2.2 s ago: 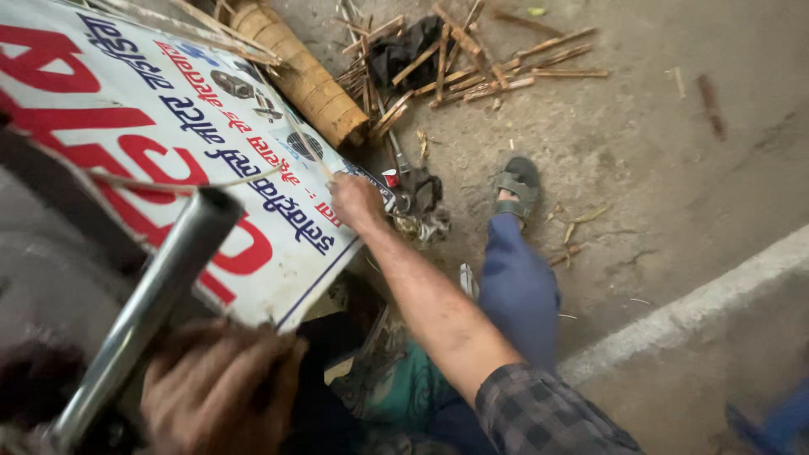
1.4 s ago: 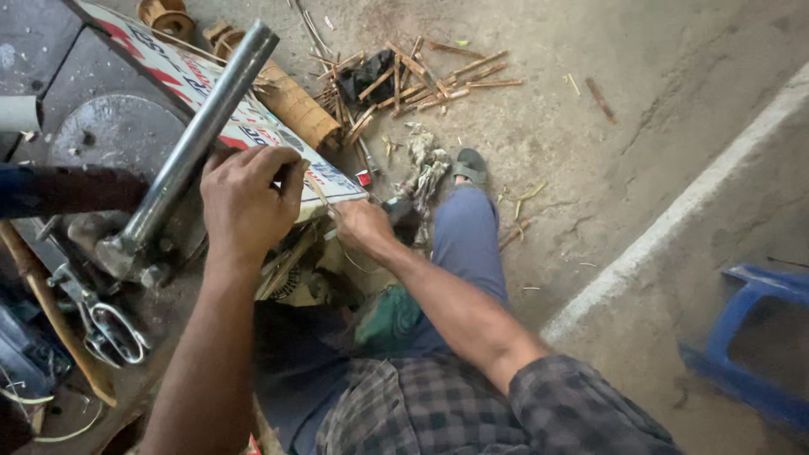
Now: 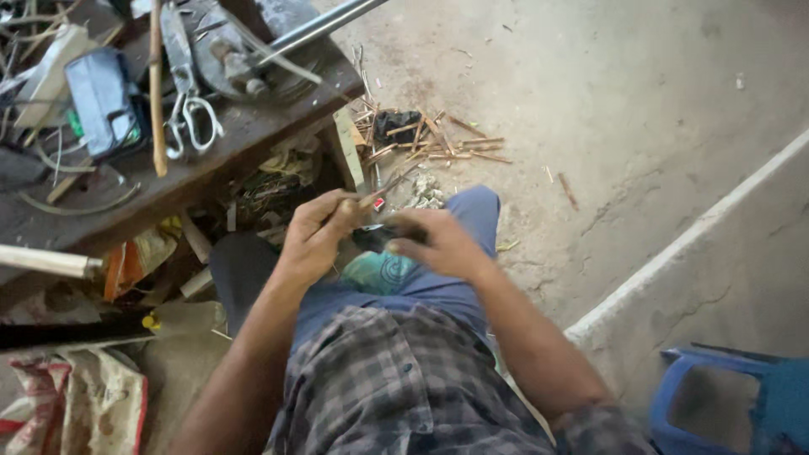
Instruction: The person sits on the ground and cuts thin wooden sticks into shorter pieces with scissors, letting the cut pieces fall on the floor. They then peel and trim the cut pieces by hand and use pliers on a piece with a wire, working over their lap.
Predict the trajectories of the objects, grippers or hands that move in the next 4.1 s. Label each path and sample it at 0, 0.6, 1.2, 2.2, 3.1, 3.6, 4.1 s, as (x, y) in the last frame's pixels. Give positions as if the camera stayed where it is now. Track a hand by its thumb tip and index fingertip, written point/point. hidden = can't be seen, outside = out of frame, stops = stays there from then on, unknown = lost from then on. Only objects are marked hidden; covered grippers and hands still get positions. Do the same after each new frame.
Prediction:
beige insulated cable: (386, 190) (455, 169) (415, 190) (296, 308) (308, 261) (272, 314) (278, 305)
left hand: (351, 207)/(364, 207) (337, 237)/(338, 200) (254, 285)/(276, 276) (203, 261)/(240, 230) (274, 341)/(277, 331) (214, 345)/(221, 315) (280, 366)/(293, 335)
right hand: (395, 248)/(392, 226) (570, 156)/(537, 152) (591, 167)/(577, 177) (360, 302)/(356, 282) (330, 234)/(340, 225) (299, 281)/(302, 268) (271, 303)/(254, 284)

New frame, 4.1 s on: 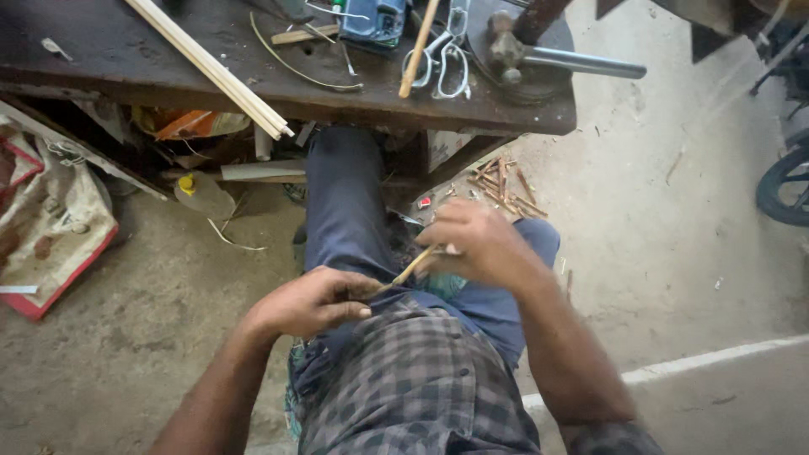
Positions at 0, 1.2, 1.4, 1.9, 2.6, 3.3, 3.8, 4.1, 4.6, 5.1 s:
beige insulated cable: (411, 268) (396, 229) (395, 239) (424, 265) (384, 218) (428, 246) (453, 261) (452, 271) (448, 269) (448, 319)
large metal scissors: (455, 28) (470, 44) (482, 86) (530, 188) (459, 220) (389, 250) (394, 254) (396, 261) (400, 273) (390, 270)
left hand: (366, 318)/(382, 296) (313, 268)/(312, 255) (308, 256)/(304, 250) (339, 253)/(339, 251) (205, 211)/(223, 212) (343, 241)/(342, 221) (362, 252)/(365, 233) (370, 268)/(371, 252) (365, 273)/(374, 271) (335, 267)/(348, 298)
right hand: (428, 269)/(429, 244) (450, 100)/(473, 82) (475, 140)/(501, 125) (512, 245)/(503, 239) (478, 276)/(449, 258) (420, 325)/(407, 298) (419, 337)/(394, 279) (401, 339)/(399, 298) (395, 332)/(398, 295) (384, 312)/(405, 276)

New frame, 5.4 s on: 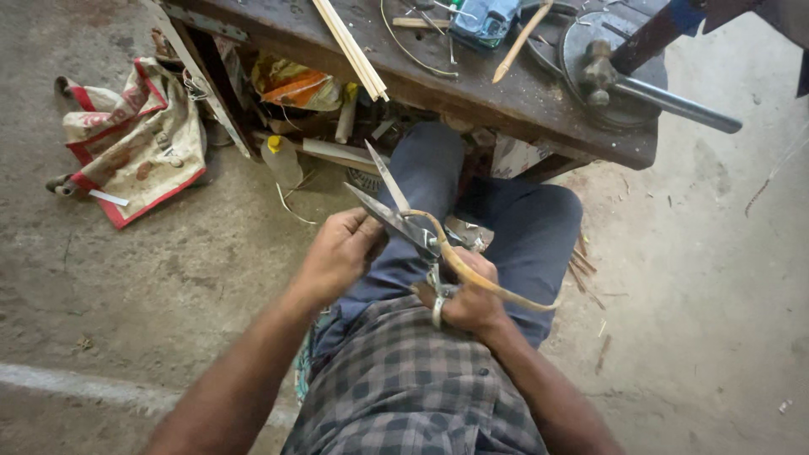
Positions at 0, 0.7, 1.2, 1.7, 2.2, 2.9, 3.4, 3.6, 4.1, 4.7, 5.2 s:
beige insulated cable: (474, 277) (480, 263) (484, 257) (483, 257) (481, 253) (482, 251) (494, 248) (495, 246) (494, 248) (500, 257) (505, 269)
large metal scissors: (427, 241) (423, 252) (424, 251) (426, 245) (423, 243) (430, 236) (438, 245) (440, 242) (434, 245) (444, 259) (433, 257)
left hand: (381, 214)/(391, 235) (388, 238)/(392, 221) (383, 235)/(389, 246) (386, 227)/(388, 237) (380, 230)/(379, 241) (390, 217)/(395, 228) (412, 234)/(410, 231) (403, 225)/(404, 244) (401, 235)/(396, 228) (418, 254)/(414, 255) (416, 243)/(438, 241)
right hand: (414, 290)/(432, 264) (410, 306)/(435, 289) (406, 308)/(431, 263) (416, 291)/(440, 268) (411, 296)/(437, 247) (414, 286)/(439, 269) (421, 292)/(443, 269) (429, 283)/(450, 272) (418, 300)/(440, 276) (434, 324)/(442, 301) (423, 309)/(430, 296)

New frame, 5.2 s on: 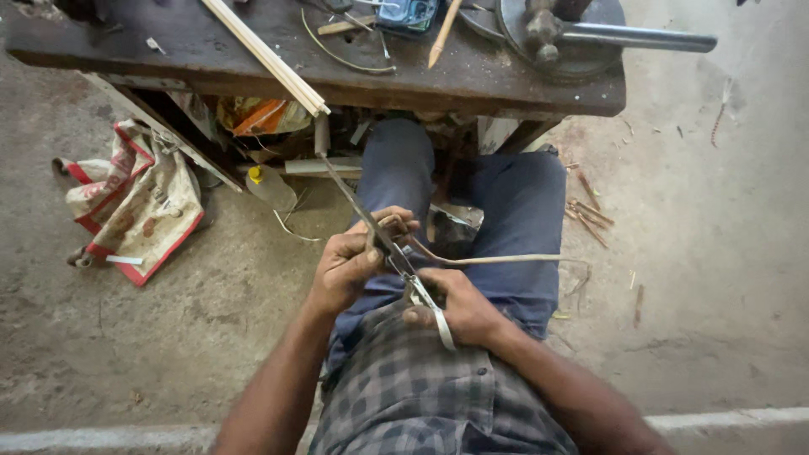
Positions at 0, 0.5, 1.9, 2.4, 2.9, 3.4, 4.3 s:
beige insulated cable: (474, 262) (484, 252) (438, 279) (496, 278) (474, 294) (450, 308) (521, 278)
large metal scissors: (402, 263) (428, 249) (454, 212) (467, 207) (500, 82) (447, 68) (447, 68)
left hand: (372, 256)/(400, 246) (348, 235)/(360, 253) (383, 284)/(386, 260) (397, 304)/(429, 298) (379, 329)/(407, 317) (419, 258)/(425, 261) (433, 291)/(440, 277)
right hand: (403, 318)/(414, 301) (417, 294)/(440, 291) (447, 263)/(458, 264) (450, 253)/(461, 257) (456, 114)/(464, 126) (461, 182)/(458, 173) (467, 233)/(456, 268)

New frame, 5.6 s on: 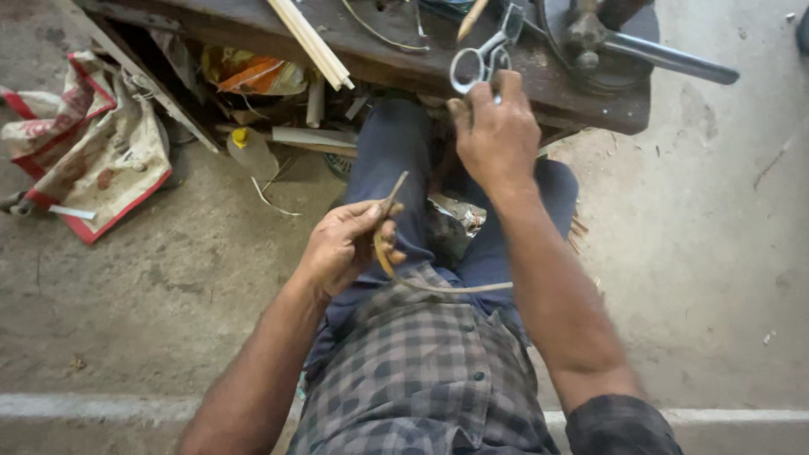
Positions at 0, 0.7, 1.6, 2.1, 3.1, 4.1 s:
beige insulated cable: (430, 288) (437, 299) (475, 281) (538, 310) (542, 304) (530, 305)
large metal scissors: (503, 35) (500, 60) (543, 263) (597, 322) stops
left hand: (375, 205)/(397, 210) (385, 217)/(407, 225) (456, 213)/(472, 214) (548, 283)/(557, 259) (550, 277)/(542, 264) (536, 276)/(536, 249)
right hand: (451, 104)/(473, 101) (477, 90)/(508, 52) (505, 311)/(544, 281) (525, 353)/(581, 342) (513, 342)/(565, 337) (514, 346)/(568, 332)

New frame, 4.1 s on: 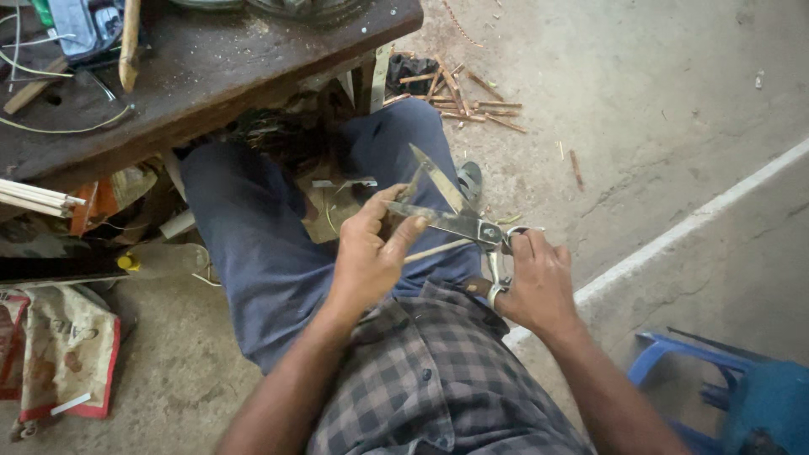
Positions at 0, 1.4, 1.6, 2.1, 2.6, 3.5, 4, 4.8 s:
beige insulated cable: (436, 250) (423, 254) (420, 252) (423, 255) (419, 254) stops
left hand: (422, 220)/(410, 192) (413, 233)/(402, 194) (410, 233)/(401, 197) (405, 233)/(401, 195) (408, 233)/(399, 196) (407, 230)/(398, 208) stops

